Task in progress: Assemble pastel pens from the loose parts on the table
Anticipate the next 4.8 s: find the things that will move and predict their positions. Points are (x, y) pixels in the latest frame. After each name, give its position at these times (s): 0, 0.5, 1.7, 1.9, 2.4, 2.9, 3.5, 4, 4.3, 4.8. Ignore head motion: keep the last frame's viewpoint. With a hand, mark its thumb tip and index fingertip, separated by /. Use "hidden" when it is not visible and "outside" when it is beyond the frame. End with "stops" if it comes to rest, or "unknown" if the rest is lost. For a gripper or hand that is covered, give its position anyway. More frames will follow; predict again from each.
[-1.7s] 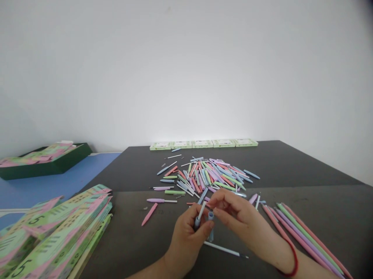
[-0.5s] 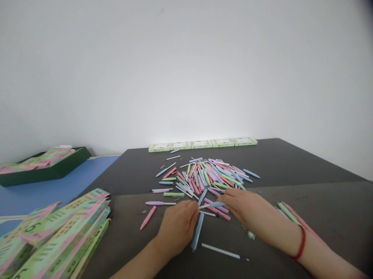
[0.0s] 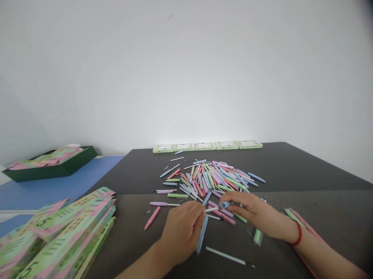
blue pen grip section with white refill: (207, 210) (210, 208) (208, 212) (207, 207) (207, 208) (206, 210) (202, 209) (203, 221) hidden hidden
light blue hollow pen barrel: (228, 205) (233, 207) (224, 211) (236, 207) (234, 207) (221, 208) (219, 207) (213, 221) (212, 222) (211, 224)
left hand: (204, 213)/(205, 221) (204, 213)/(203, 220) (198, 216)/(200, 222) (200, 212)/(200, 220) (200, 211)/(200, 221) (198, 215)/(199, 220) (196, 211)/(196, 218) (201, 227)/(207, 220) stops
right hand: (225, 206)/(220, 210) (229, 208)/(219, 209) (225, 213)/(217, 213) (231, 205)/(224, 209) (231, 206)/(221, 208) (223, 212)/(214, 209) (223, 211)/(216, 211) (220, 225)/(216, 223) (219, 225)/(216, 223) (218, 226)/(217, 226)

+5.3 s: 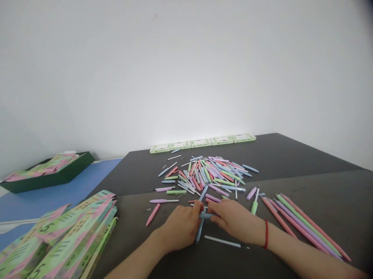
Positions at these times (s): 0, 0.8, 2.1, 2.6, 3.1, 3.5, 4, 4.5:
blue pen grip section with white refill: hidden (197, 212) (191, 206) (193, 202) (193, 197) (195, 198) (191, 203) (197, 215)
light blue hollow pen barrel: (207, 216) (207, 211) (203, 204) (208, 198) (210, 190) (213, 196) (213, 191) (211, 193)
left hand: (198, 221)/(203, 215) (200, 216)/(202, 212) (194, 208)/(197, 203) (194, 204)/(195, 205) (192, 199)/(193, 206) (194, 201)/(195, 210) (191, 213)/(194, 213) (194, 221)/(197, 220)
right hand: (214, 217)/(214, 217) (209, 214)/(206, 214) (210, 203)/(205, 205) (214, 199)/(214, 204) (217, 189)/(216, 190) (214, 192)/(215, 192) (215, 188)/(218, 192) (215, 190)/(214, 192)

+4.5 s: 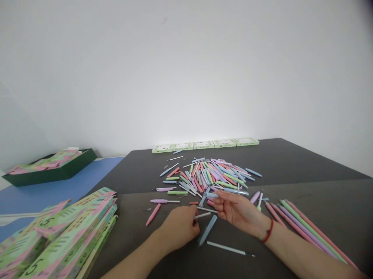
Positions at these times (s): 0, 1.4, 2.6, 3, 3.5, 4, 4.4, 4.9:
blue pen grip section with white refill: (198, 217) (189, 188) (192, 203) (193, 205) (194, 205) (195, 205) (196, 205) (198, 199)
light blue hollow pen barrel: (213, 195) (205, 195) (205, 199) (206, 202) (206, 207) (205, 209) (209, 199) (223, 187)
left hand: (195, 224)/(197, 223) (189, 191)/(193, 191) (191, 208)/(198, 199) (191, 211)/(197, 204) (191, 213)/(198, 208) (191, 215)/(198, 211) (195, 207)/(198, 209) (196, 203)/(196, 210)
right hand: (217, 192)/(217, 194) (211, 200)/(211, 200) (212, 198)/(212, 201) (212, 204)/(210, 203) (209, 204)/(210, 205) (210, 206)/(212, 209) (214, 198)/(216, 200) (228, 181)/(231, 186)

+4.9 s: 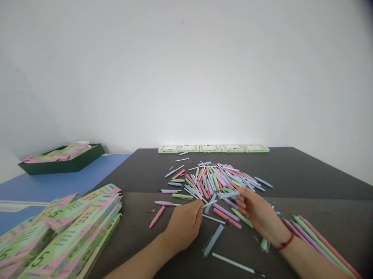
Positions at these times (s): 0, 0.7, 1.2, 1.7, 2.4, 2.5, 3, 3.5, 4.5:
blue pen grip section with white refill: (205, 205) (209, 208) (209, 208) (202, 204) (196, 199) (196, 196) (202, 205) (183, 184) (201, 208)
light blue hollow pen barrel: (231, 195) (249, 204) (245, 204) (227, 211) (233, 204) (235, 205) (218, 204) (196, 192) (209, 211)
small blue pen clicker: hidden hidden hidden hidden (210, 221) (210, 221) (210, 221) (211, 216) (212, 207)
left hand: (202, 209)/(201, 217) (205, 210)/(206, 223) (205, 211)/(206, 222) (201, 207)/(201, 216) (199, 201)/(197, 209) (199, 200)/(196, 207) (213, 213)/(211, 206) (193, 186)/(194, 187) (214, 219)/(207, 218)
right hand: (238, 189)/(240, 195) (243, 197)/(245, 198) (240, 195)/(239, 199) (233, 206)/(229, 205) (233, 202)/(233, 202) (233, 202)/(233, 201) (223, 206)/(222, 209) (197, 232)/(191, 225) (215, 208)/(211, 210)

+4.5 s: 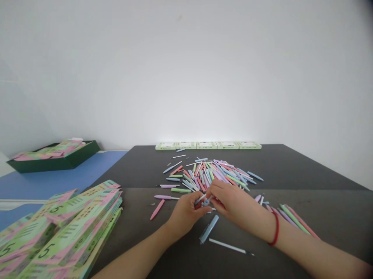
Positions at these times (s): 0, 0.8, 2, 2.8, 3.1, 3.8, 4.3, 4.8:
small blue pen clicker: (209, 199) (208, 200) (209, 215) stops
right hand: (212, 200)/(208, 202) (213, 201)/(208, 202) (212, 199)/(203, 200) (211, 204)/(204, 205) (211, 207)/(205, 206) (208, 199)/(201, 202) (208, 201)/(207, 202) (207, 206)/(202, 207)

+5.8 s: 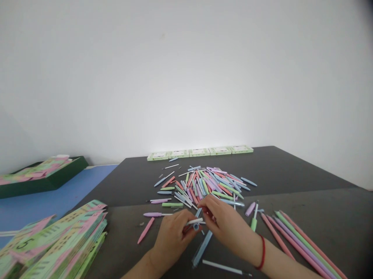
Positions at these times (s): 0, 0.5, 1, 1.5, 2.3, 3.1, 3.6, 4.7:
blue pen grip section with white refill: (191, 222) (176, 202) (176, 201) (190, 216) (177, 203) (182, 208) (189, 212) (185, 209)
light blue hollow pen barrel: (196, 226) (188, 214) (188, 217) (197, 220) (187, 215) (191, 218) (195, 216) (192, 210)
thin white pen refill: hidden (194, 225) (199, 217) (207, 195) (202, 211) (200, 214) (193, 206) (192, 203)
left hand: (199, 226)/(194, 229) (189, 204)/(184, 210) (190, 203)/(185, 209) (205, 227)/(201, 225) (190, 207)/(187, 209) (196, 214)/(192, 214) (203, 219)/(198, 222) (198, 215)/(192, 219)
right hand: (208, 215)/(199, 212) (207, 222)/(202, 223) (209, 218)/(206, 218) (204, 204)/(205, 207) (213, 209)/(210, 212) (205, 211)/(204, 213) (198, 213)/(196, 211) (201, 222)/(195, 217)

